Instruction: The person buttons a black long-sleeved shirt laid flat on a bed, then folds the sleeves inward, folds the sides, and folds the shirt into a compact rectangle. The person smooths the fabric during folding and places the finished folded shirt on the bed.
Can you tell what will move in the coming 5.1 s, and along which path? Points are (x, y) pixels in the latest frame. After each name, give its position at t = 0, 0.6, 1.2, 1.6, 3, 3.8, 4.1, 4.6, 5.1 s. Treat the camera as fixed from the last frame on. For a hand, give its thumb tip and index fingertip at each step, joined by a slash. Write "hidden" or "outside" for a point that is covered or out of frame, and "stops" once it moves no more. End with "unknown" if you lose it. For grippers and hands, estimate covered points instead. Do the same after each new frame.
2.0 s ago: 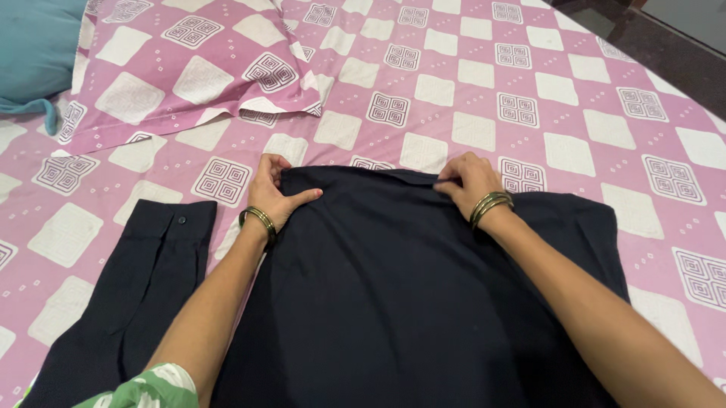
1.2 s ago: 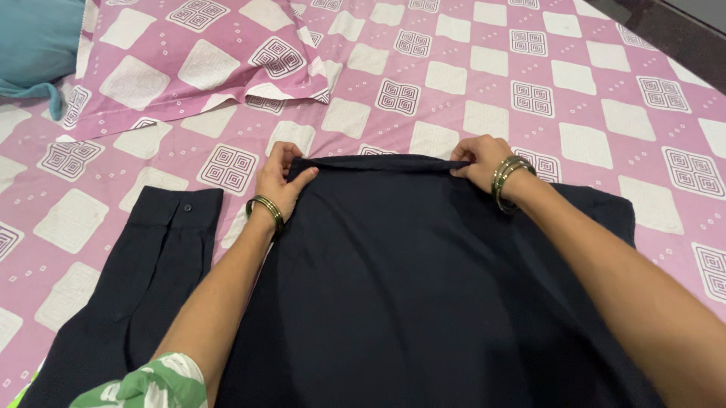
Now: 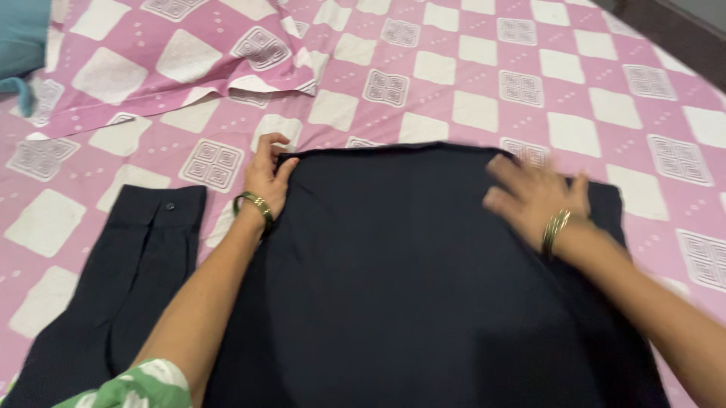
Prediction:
black long-sleeved shirt: (420, 329) (420, 334) (419, 333) (422, 345) (416, 376) outside outside outside outside
left hand: (295, 161)/(283, 142) (293, 158)/(281, 140) (292, 155)/(281, 138) (300, 170)/(303, 126) outside/(569, 349) outside outside outside outside
right hand: (497, 200)/(512, 163) (610, 199)/(623, 199) (550, 245)/(545, 218) (523, 234)/(522, 198) (599, 292)/(590, 298) outside outside outside outside

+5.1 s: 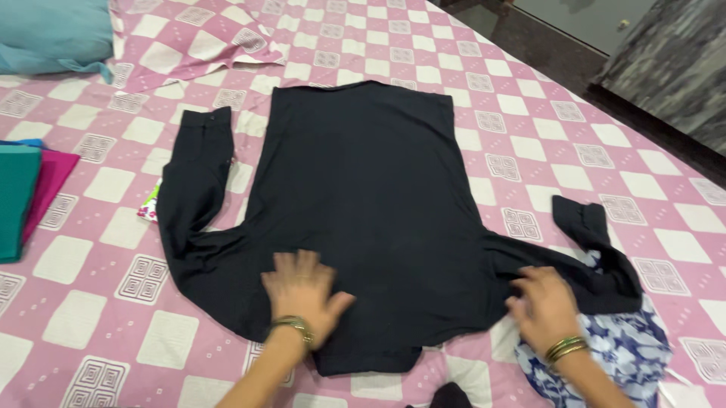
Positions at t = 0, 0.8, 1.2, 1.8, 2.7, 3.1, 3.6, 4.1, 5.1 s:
black long-sleeved shirt: (363, 221) (363, 229) (361, 218) (366, 206) (353, 190) (336, 189) (353, 185) (351, 195) (351, 175)
left hand: (344, 303)/(324, 279) (441, 400)/(435, 370) (453, 391)/(441, 365) (410, 189)/(436, 195) (267, 156)/(293, 145) (230, 176)/(254, 182) (341, 183)/(330, 160) (358, 134)/(342, 115) (360, 123)/(347, 112)
right hand: (507, 305)/(511, 277) (450, 368)/(435, 334) (543, 292)/(581, 256) (467, 239)/(463, 225) (425, 134)/(431, 106) (362, 134)/(364, 103) (409, 131)/(407, 121) (408, 122)/(407, 106) (373, 132)/(371, 121)

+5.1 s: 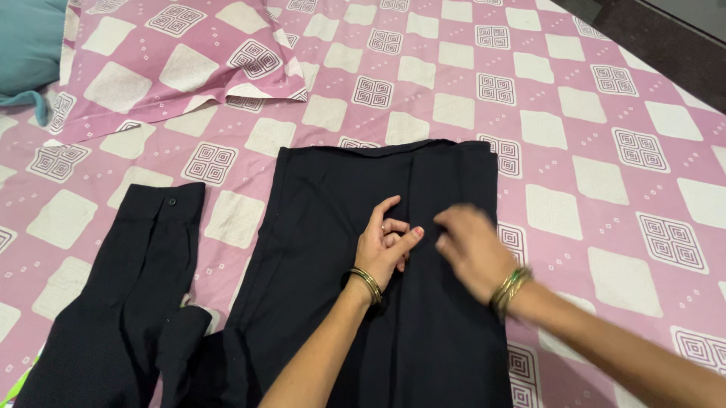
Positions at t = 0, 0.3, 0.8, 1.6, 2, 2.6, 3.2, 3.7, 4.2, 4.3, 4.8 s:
black long-sleeved shirt: (397, 323) (402, 332) (393, 360) outside outside outside outside outside outside outside outside
left hand: (422, 234)/(399, 199) (424, 253)/(403, 210) (383, 395)/(382, 304) outside outside outside outside outside (401, 331)/(307, 254) (480, 273)/(416, 218) (352, 390)/(363, 388)
right hand: (441, 239)/(439, 217) (433, 190)/(438, 158) (429, 271)/(433, 232) outside outside outside outside outside outside outside outside

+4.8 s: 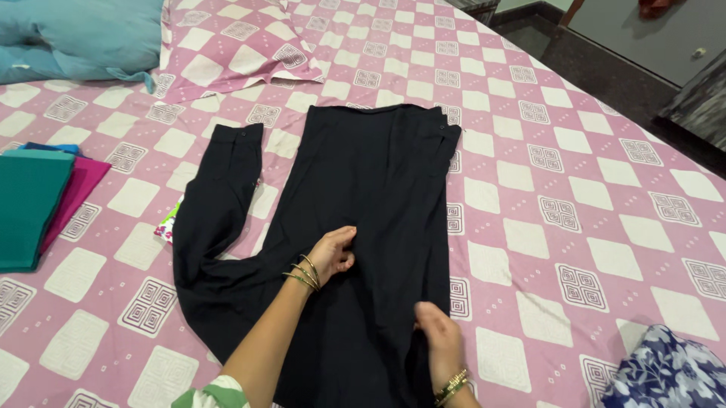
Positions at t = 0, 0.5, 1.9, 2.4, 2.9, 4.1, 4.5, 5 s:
black long-sleeved shirt: (374, 255) (373, 260) (384, 230) (373, 249) (361, 253) (367, 241) (374, 225) (372, 229)
left hand: (355, 228)/(360, 236) (367, 252)/(365, 257) (377, 232)/(366, 230) (375, 231)/(366, 224) (397, 313)/(402, 281) (410, 234)/(396, 191) (416, 235)/(404, 194) (322, 255)/(313, 228)
right hand: (414, 312)/(406, 304) (412, 326)/(422, 333) (423, 139)/(437, 122) (439, 236)/(459, 230) (415, 337)/(440, 310) (395, 200)/(410, 178) (393, 156)/(405, 137) (382, 194)/(399, 168)

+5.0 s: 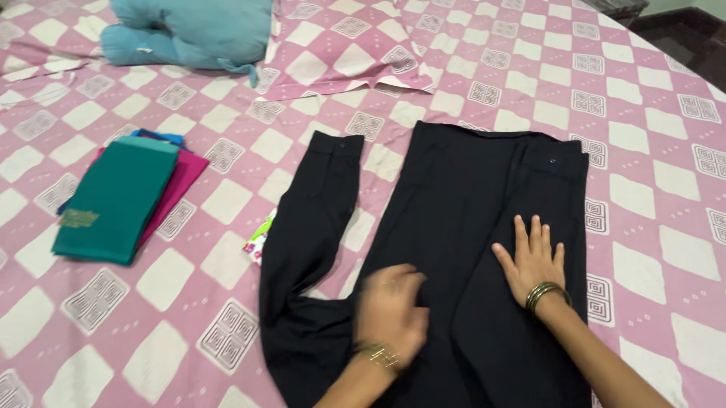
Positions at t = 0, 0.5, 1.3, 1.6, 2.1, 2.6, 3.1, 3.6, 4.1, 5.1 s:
black long-sleeved shirt: (471, 283) (461, 291) (486, 278) (497, 290) (501, 285) (491, 334) (494, 374) (494, 365) (504, 368) (495, 340)
left hand: (416, 316)/(411, 281) (322, 328)/(323, 323) (475, 406)/(504, 330) (518, 406)/(546, 360) outside/(509, 391) outside outside outside outside outside
right hand: (494, 244)/(519, 214) (352, 241)/(374, 215) (491, 205)/(510, 161) (511, 225)/(529, 175) (503, 225)/(509, 197) (469, 286)/(478, 265) outside outside outside outside

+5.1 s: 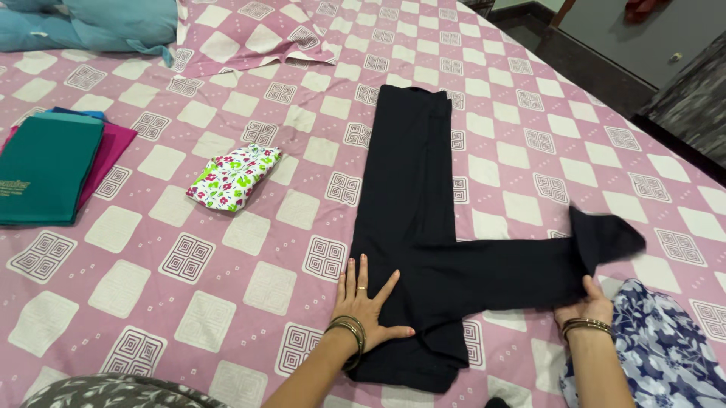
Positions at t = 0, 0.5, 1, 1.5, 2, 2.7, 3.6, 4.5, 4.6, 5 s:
black long-sleeved shirt: (405, 227) (397, 240) (399, 228) (403, 216) (405, 226) (407, 231) (403, 228) (404, 217) (404, 210) (410, 202)
left hand: (415, 332)/(396, 269) (437, 282)/(424, 251) (449, 305)/(437, 250) (418, 261)/(412, 240) (421, 290)/(412, 272) (409, 275)/(380, 263) (396, 332)/(372, 278) (391, 241)/(378, 226) (388, 217)/(371, 202) (395, 184)/(373, 159)
right hand: (586, 272)/(576, 263) (591, 270)/(605, 270) (671, 252)/(639, 230) (410, 119)/(428, 122) (459, 224)/(460, 216) (386, 216)/(393, 194) (385, 175)/(390, 173) (414, 205)/(422, 183) (420, 171)/(425, 157) (403, 137)/(381, 128)

